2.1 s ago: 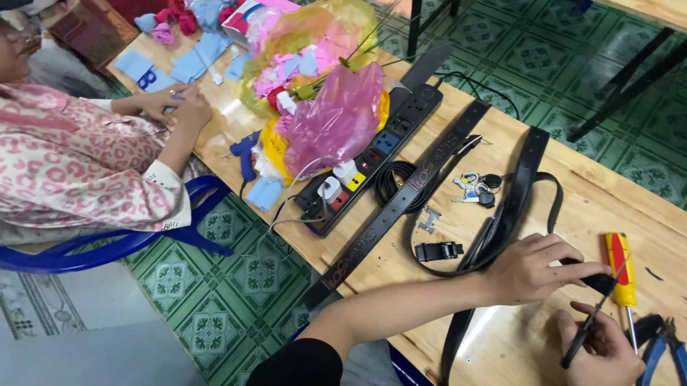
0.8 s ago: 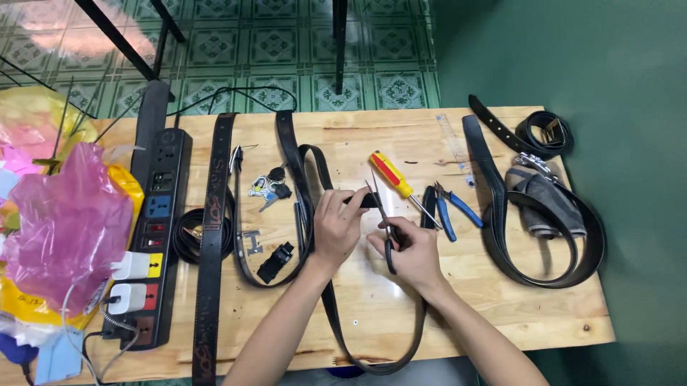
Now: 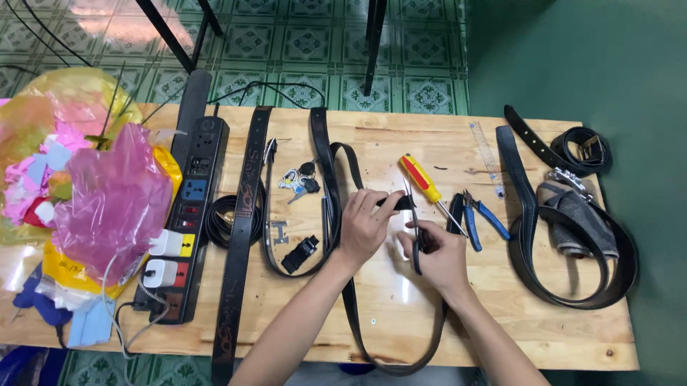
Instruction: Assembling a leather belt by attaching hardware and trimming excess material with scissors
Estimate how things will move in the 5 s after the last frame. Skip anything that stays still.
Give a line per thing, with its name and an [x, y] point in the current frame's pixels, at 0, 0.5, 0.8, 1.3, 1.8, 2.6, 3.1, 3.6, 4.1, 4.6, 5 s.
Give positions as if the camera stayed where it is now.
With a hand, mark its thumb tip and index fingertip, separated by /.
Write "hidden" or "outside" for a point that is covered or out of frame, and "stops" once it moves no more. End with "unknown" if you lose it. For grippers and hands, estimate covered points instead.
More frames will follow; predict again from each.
black-handled scissors: [414, 227] [417, 230] [416, 227] [413, 230] [415, 230] [437, 219] [406, 208] stops
long black leather belt strap: [351, 309] [352, 311] [353, 312] [351, 310] [350, 310] [352, 310] [343, 303] [344, 297] [342, 289] [350, 314] [350, 314]
left hand: [398, 209]/[400, 192] [398, 213]/[401, 196] [397, 210]/[400, 193] [398, 210]/[401, 192] [401, 212]/[405, 196] [400, 215]/[407, 196] outside [381, 374]/[382, 378] [379, 381]/[376, 378] [264, 317]/[290, 283] [222, 224]/[215, 211]
right hand: [401, 236]/[406, 228] [399, 240]/[404, 230] [396, 237]/[406, 230] [395, 236]/[403, 231] [400, 237]/[408, 235] [419, 227]/[440, 220] [411, 231]/[420, 222] [423, 233]/[421, 222] [423, 241]/[409, 226] [422, 244]/[411, 231] [379, 266]/[376, 261]

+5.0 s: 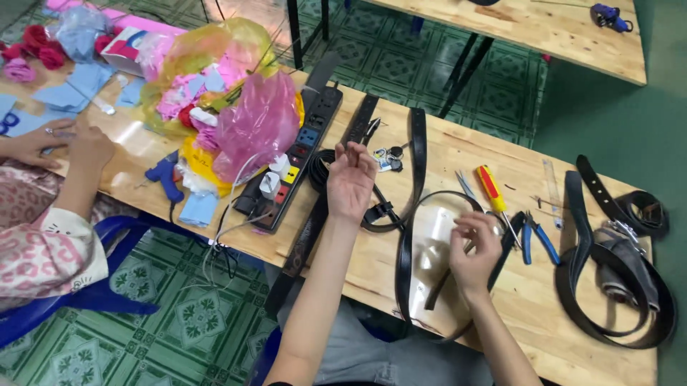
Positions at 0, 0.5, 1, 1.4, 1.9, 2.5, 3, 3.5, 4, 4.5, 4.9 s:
black-handled scissors: [472, 200] [472, 200] [472, 200] [472, 200] [472, 200] [472, 200] [472, 200] [472, 200] [478, 204] [480, 211] [515, 206]
left hand: [343, 157]/[341, 145] [332, 158]/[329, 151] [326, 162]/[321, 154] [335, 163]/[326, 157] [350, 177]/[340, 170] [410, 235]/[410, 224] [482, 218]/[488, 203] [476, 211]/[491, 199] [472, 250]/[480, 237] [500, 232]/[474, 218] [490, 217]/[460, 199]
right hand: [456, 228]/[457, 220] [482, 235]/[484, 226] [492, 240]/[492, 231] [493, 237]/[491, 234] [492, 241]/[490, 235] [489, 231]/[490, 223] [509, 226]/[509, 219] [517, 211]/[520, 211] [510, 211]/[517, 207] [483, 221]/[497, 219] [512, 214]/[512, 210]

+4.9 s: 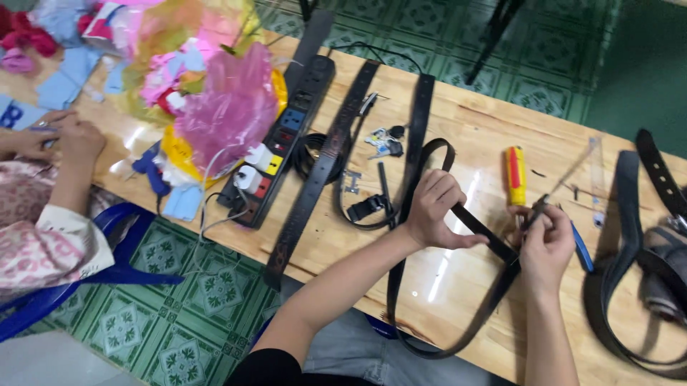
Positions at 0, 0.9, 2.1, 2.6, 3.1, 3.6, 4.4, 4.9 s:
black-handled scissors: [543, 202] [571, 227] [486, 216] [500, 217] [528, 224] [523, 210] [490, 221] [482, 222]
left hand: [490, 236]/[456, 207] [514, 228]/[478, 188] [477, 186]/[478, 182] [464, 180]/[468, 176] [468, 182]/[469, 178] [472, 183]/[474, 180] [476, 187]/[475, 182] [485, 190]/[480, 188]
right hand: [537, 214]/[537, 209] [509, 217]/[520, 221] [470, 230]/[477, 229] [474, 228]/[491, 210] [470, 228]/[502, 208] [473, 225]/[501, 202] [467, 230]/[479, 220] [461, 234]/[472, 221]

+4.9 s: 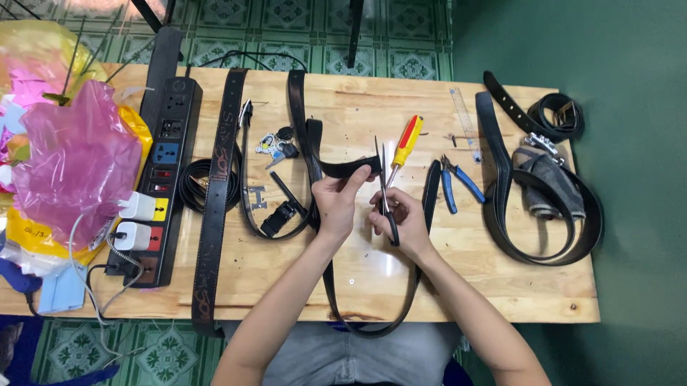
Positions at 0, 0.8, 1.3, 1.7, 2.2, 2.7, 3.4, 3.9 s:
long black leather belt strap: [330, 284] [331, 279] [332, 277] [338, 276] stops

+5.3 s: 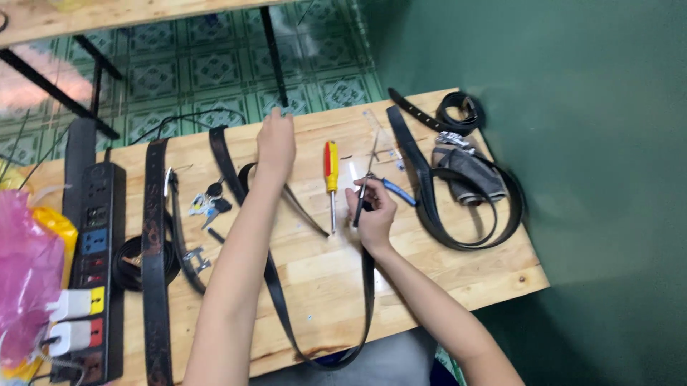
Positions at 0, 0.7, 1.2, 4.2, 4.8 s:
black-handled scissors: [366, 180] [364, 184] [353, 190] [410, 179] [405, 180]
left hand: [285, 128]/[288, 124] [290, 295]/[294, 282] unknown
right hand: [347, 190]/[355, 183] [344, 196]/[351, 189] [335, 201]/[340, 197] [390, 176]/[413, 172] [392, 175]/[411, 171]

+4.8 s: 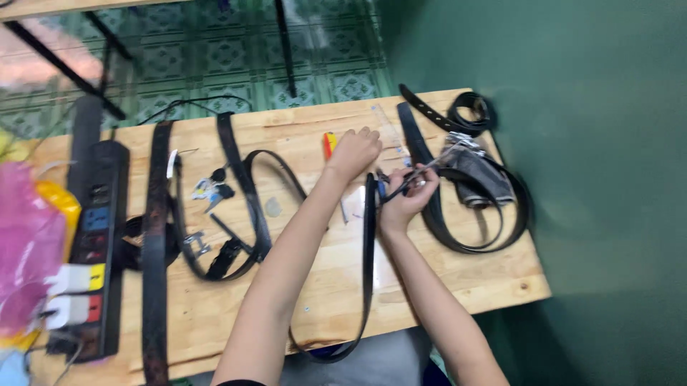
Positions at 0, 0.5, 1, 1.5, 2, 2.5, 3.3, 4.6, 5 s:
black-handled scissors: [413, 177] [412, 174] [406, 172] [400, 167] [364, 180] [351, 188] [326, 200] [315, 207] [310, 211]
small flat grey stone: [273, 207] [273, 207] [273, 207] [273, 207] hidden hidden [286, 189] [306, 200] [310, 197]
left hand: [374, 146]/[375, 148] [116, 355]/[133, 340] outside [124, 323]/[129, 307] [272, 219]/[272, 199] [283, 210]/[271, 208] [276, 190]/[280, 179] [296, 197]/[296, 189] [299, 203]/[292, 188]
right hand: [400, 171]/[421, 168] [401, 172]/[418, 169] [394, 173]/[406, 170] [381, 171]/[393, 172] [351, 183]/[366, 179] [342, 188]/[355, 182] [320, 212]/[337, 196] [308, 223]/[318, 197] [309, 229]/[316, 204]

